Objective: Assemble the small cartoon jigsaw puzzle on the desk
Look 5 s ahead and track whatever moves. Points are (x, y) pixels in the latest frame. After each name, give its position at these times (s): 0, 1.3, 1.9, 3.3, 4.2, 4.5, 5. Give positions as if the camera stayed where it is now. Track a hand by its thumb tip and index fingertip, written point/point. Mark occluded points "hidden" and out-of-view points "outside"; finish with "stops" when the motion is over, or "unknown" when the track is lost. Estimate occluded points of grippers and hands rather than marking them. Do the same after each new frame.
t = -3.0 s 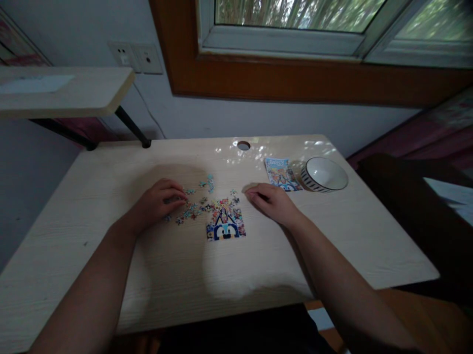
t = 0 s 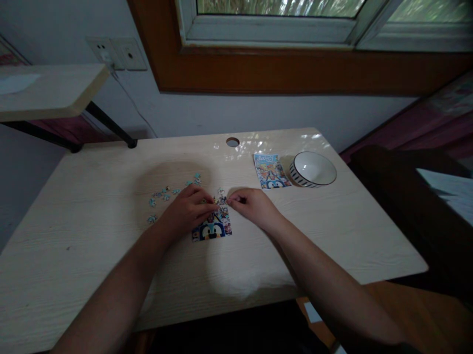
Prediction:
small jigsaw piece: (225, 200) (232, 192) (225, 198) stops
right hand: (229, 201)/(228, 207) (237, 193)/(236, 193) (227, 200)/(224, 199) (229, 200)/(223, 199) (227, 201)/(223, 199) (226, 202)/(223, 198) (230, 198)/(223, 195)

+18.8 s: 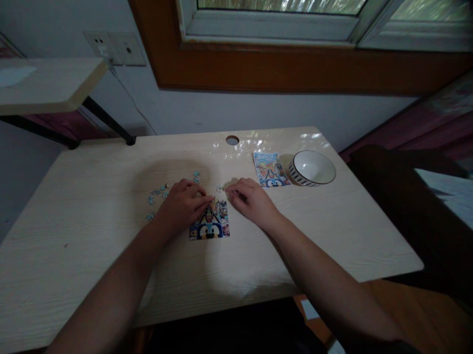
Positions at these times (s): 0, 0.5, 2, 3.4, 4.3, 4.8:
partly assembled cartoon jigsaw puzzle: (211, 220) (210, 216) (206, 204) (208, 210) stops

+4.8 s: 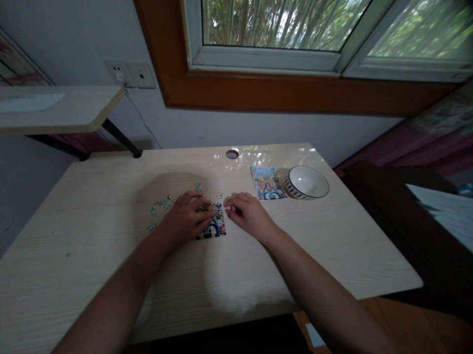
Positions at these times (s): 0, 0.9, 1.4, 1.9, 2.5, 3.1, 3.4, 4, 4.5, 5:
left hand: (210, 220)/(218, 214) (210, 221)/(219, 216) (208, 212)/(212, 210) (207, 210)/(210, 207) (207, 212)/(212, 208) (207, 213)/(213, 210) (205, 210)/(210, 206) (207, 213)/(213, 207) (208, 217)/(216, 211) (210, 220)/(218, 213)
right hand: (229, 210)/(224, 209) (228, 211)/(224, 209) (229, 210)/(224, 208) (229, 211)/(224, 208) (228, 211)/(224, 208) (228, 209)/(225, 209) (233, 204)/(227, 201) (228, 205)/(217, 198) stops

